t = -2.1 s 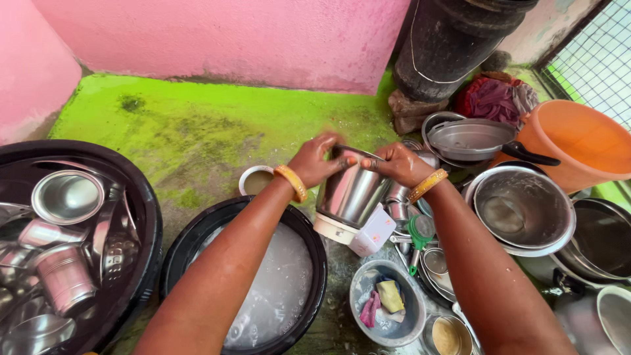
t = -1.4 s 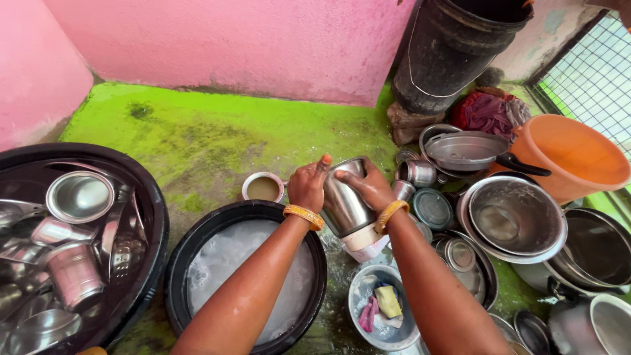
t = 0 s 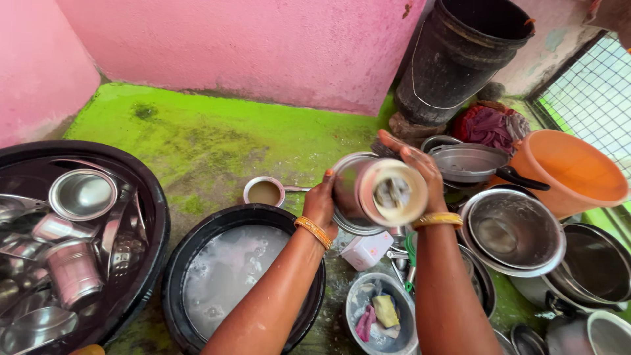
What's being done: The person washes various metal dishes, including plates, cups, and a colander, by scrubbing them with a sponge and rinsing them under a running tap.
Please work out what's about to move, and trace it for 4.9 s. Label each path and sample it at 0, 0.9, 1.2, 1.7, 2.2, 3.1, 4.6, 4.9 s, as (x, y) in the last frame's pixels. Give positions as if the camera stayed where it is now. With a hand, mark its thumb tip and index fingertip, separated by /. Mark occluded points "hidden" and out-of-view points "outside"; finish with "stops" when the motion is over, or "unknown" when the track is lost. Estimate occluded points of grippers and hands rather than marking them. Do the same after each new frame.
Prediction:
steel mixer jar with white base: (377, 192) (367, 148) (359, 162) (314, 188) (310, 235) (338, 209) (327, 220) (327, 220)
steel wool scrubber: (385, 148) (366, 189) (360, 200) (368, 183) (326, 212) hidden (331, 235) (322, 234)
left hand: (328, 172)/(344, 180) (340, 151)/(345, 147) (339, 152)/(335, 161) (333, 178)/(319, 185) (308, 205)/(302, 199) (296, 209)/(301, 206) (316, 201)/(328, 194) (317, 199)/(329, 193)
right hand: (408, 148)/(388, 139) (372, 178)/(375, 174) (356, 204)/(366, 188) (365, 195)/(376, 171) (322, 225)/(328, 218) (356, 204)/(356, 205) (341, 246)/(328, 232) (319, 252)/(316, 240)

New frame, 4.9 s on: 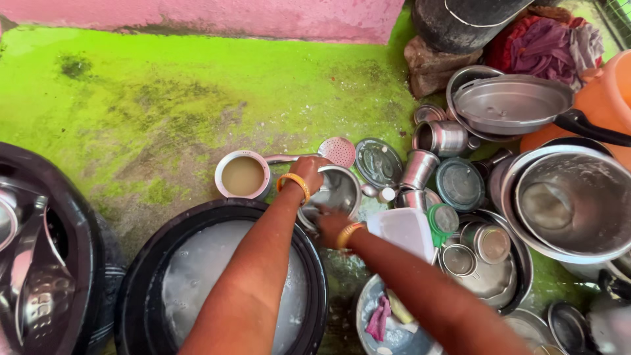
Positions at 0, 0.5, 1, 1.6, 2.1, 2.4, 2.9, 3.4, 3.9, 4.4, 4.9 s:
steel mixer jar with white base: (330, 197) (334, 193) (330, 196) (348, 193) (340, 196) (341, 196) (344, 196) (358, 221) (335, 225) (348, 213) (346, 205)
steel wool scrubber: (324, 215) (304, 213) (321, 197) hidden hidden hidden hidden hidden hidden hidden hidden
left hand: (317, 174)/(332, 164) (317, 172)/(332, 163) (317, 172)/(330, 162) (380, 162)/(353, 125) (592, 179)/outside (603, 129)/outside (591, 68)/outside outside unknown
right hand: (323, 235)/(318, 218) (305, 229)/(306, 207) (323, 197)/(313, 189) (335, 222)/(330, 214) (331, 220)/(335, 217) (331, 216)/(339, 213) (332, 211)/(340, 207) (329, 220)/(339, 214) (329, 226)/(340, 219) (365, 210)/(366, 212) (368, 199)/(365, 206)

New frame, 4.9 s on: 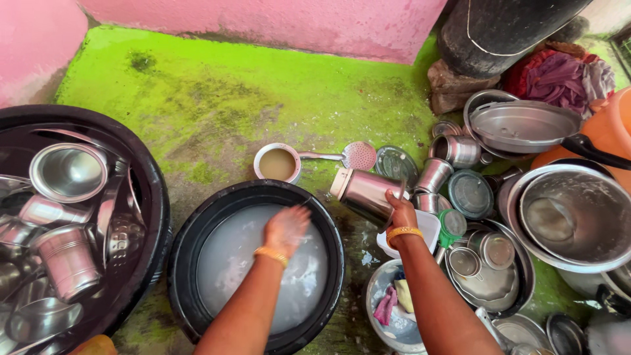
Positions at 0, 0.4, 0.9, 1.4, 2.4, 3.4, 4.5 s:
steel mixer jar with white base: (370, 194) (376, 189) (379, 189) (374, 179) (363, 207) (315, 197) (287, 179)
steel wool scrubber: hidden hidden hidden hidden (401, 194) (362, 184) (417, 174)
left hand: (286, 209)/(297, 207) (336, 201)/(351, 158) (340, 207)/(339, 189) (351, 183)/(340, 163) (343, 189)/(342, 176) (295, 173)/(287, 171) (256, 185)/(257, 175)
right hand: (390, 190)/(386, 197) (401, 172)/(395, 178) (413, 168)/(407, 172) (399, 168)/(392, 171) (398, 195)/(400, 190) (351, 188)/(358, 178) (405, 169)/(412, 165)

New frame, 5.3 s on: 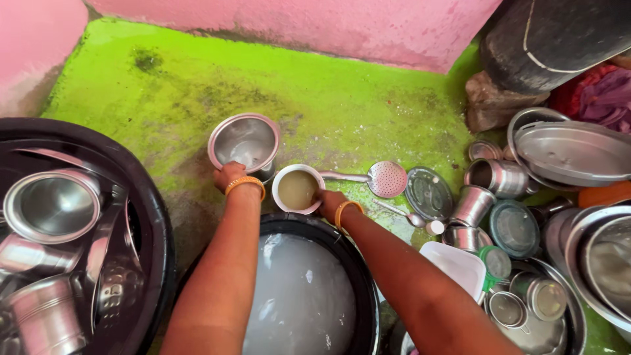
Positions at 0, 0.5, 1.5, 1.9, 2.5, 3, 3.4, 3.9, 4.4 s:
steel mixer jar with white base: (244, 146) (254, 150) (258, 156) stops
steel wool scrubber: hidden hidden (404, 208) (440, 219) (474, 291) (566, 340) (525, 346) outside (486, 329)
small steel pot of brown liquid: (298, 190) (311, 170) stops
perforated steel skimmer ladle: (373, 178) (373, 178) (409, 188) (430, 193) (472, 209) (522, 225) (559, 235) (517, 323) (491, 293)
left hand: (238, 166)/(232, 164) (253, 172)/(242, 167) (284, 260)/(288, 256) (392, 221)/(392, 207) (401, 218)/(436, 220) (452, 254)/(493, 255) (459, 303)/(433, 236) outside/(455, 291) outside/(429, 288)
right hand: (315, 208)/(312, 200) (341, 171)/(333, 158) (397, 195)/(397, 200) (413, 204)/(410, 203) (408, 243)/(416, 216) (458, 234)/(511, 219) (478, 238)/(473, 245) outside (416, 261)/(412, 254)

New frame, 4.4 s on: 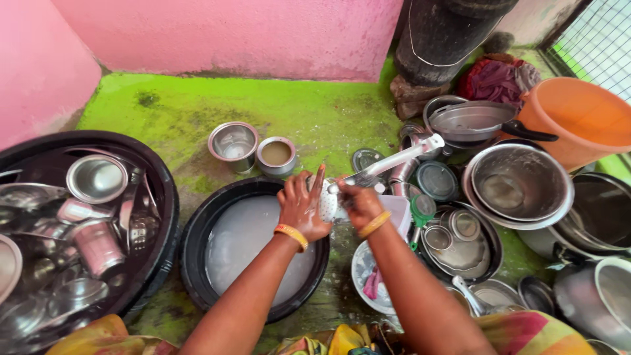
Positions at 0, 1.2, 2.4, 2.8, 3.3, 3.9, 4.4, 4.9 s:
steel wool scrubber: (357, 183) (367, 271) stops
perforated steel skimmer ladle: (367, 174) (344, 196) (353, 213) (371, 220) (367, 206) (334, 208) (318, 187) (322, 183)
pink and yellow sponge cloth: (373, 283) (376, 282) (369, 218) (427, 210) (454, 201) (409, 206) (360, 199) (346, 197)
left hand: (328, 223)/(321, 164) (322, 241)/(315, 206) (351, 259)/(379, 207) (336, 253)/(362, 193) (330, 234)/(357, 179) (312, 240)/(305, 172) (305, 160)/(303, 156) (319, 158)/(314, 152)
right hand: (339, 181)/(337, 180) (374, 288)/(374, 271) (369, 233)/(366, 223) (422, 222)/(421, 205) (449, 210)/(445, 211) (400, 219)/(398, 206) (353, 211)/(354, 196) (331, 205)/(329, 180)

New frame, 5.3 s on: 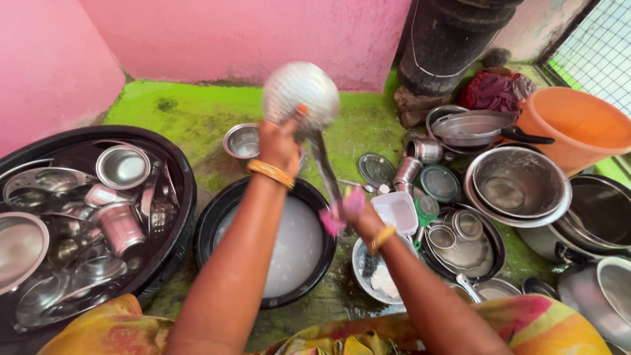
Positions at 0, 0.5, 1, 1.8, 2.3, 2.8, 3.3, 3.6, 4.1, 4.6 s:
perforated steel skimmer ladle: (310, 123) (307, 121) (309, 120) (314, 134) (329, 140) (288, 131) (328, 153) (319, 179) (310, 182) (283, 188)
pink and yellow sponge cloth: (342, 211) (342, 217) (336, 208) (346, 225) (351, 171) (353, 240) (341, 165) (333, 158) (313, 220) (379, 278)
left hand: (304, 111)/(299, 99) (300, 107)/(295, 97) (306, 112)/(300, 100) (309, 119)/(305, 112) (328, 136)/(327, 133) (269, 104)/(267, 98) (316, 154)/(330, 169) (310, 161)/(331, 170) (286, 150)/(295, 160) (273, 188)/(273, 189)
right hand: (335, 210)/(337, 199) (331, 213)/(330, 207) (327, 216)/(329, 200) (337, 225)/(338, 218) (337, 174)/(338, 155) (345, 244)/(345, 234) (337, 161)/(356, 140) (327, 157)/(335, 148) (292, 202)/(285, 195) (347, 235)/(354, 221)

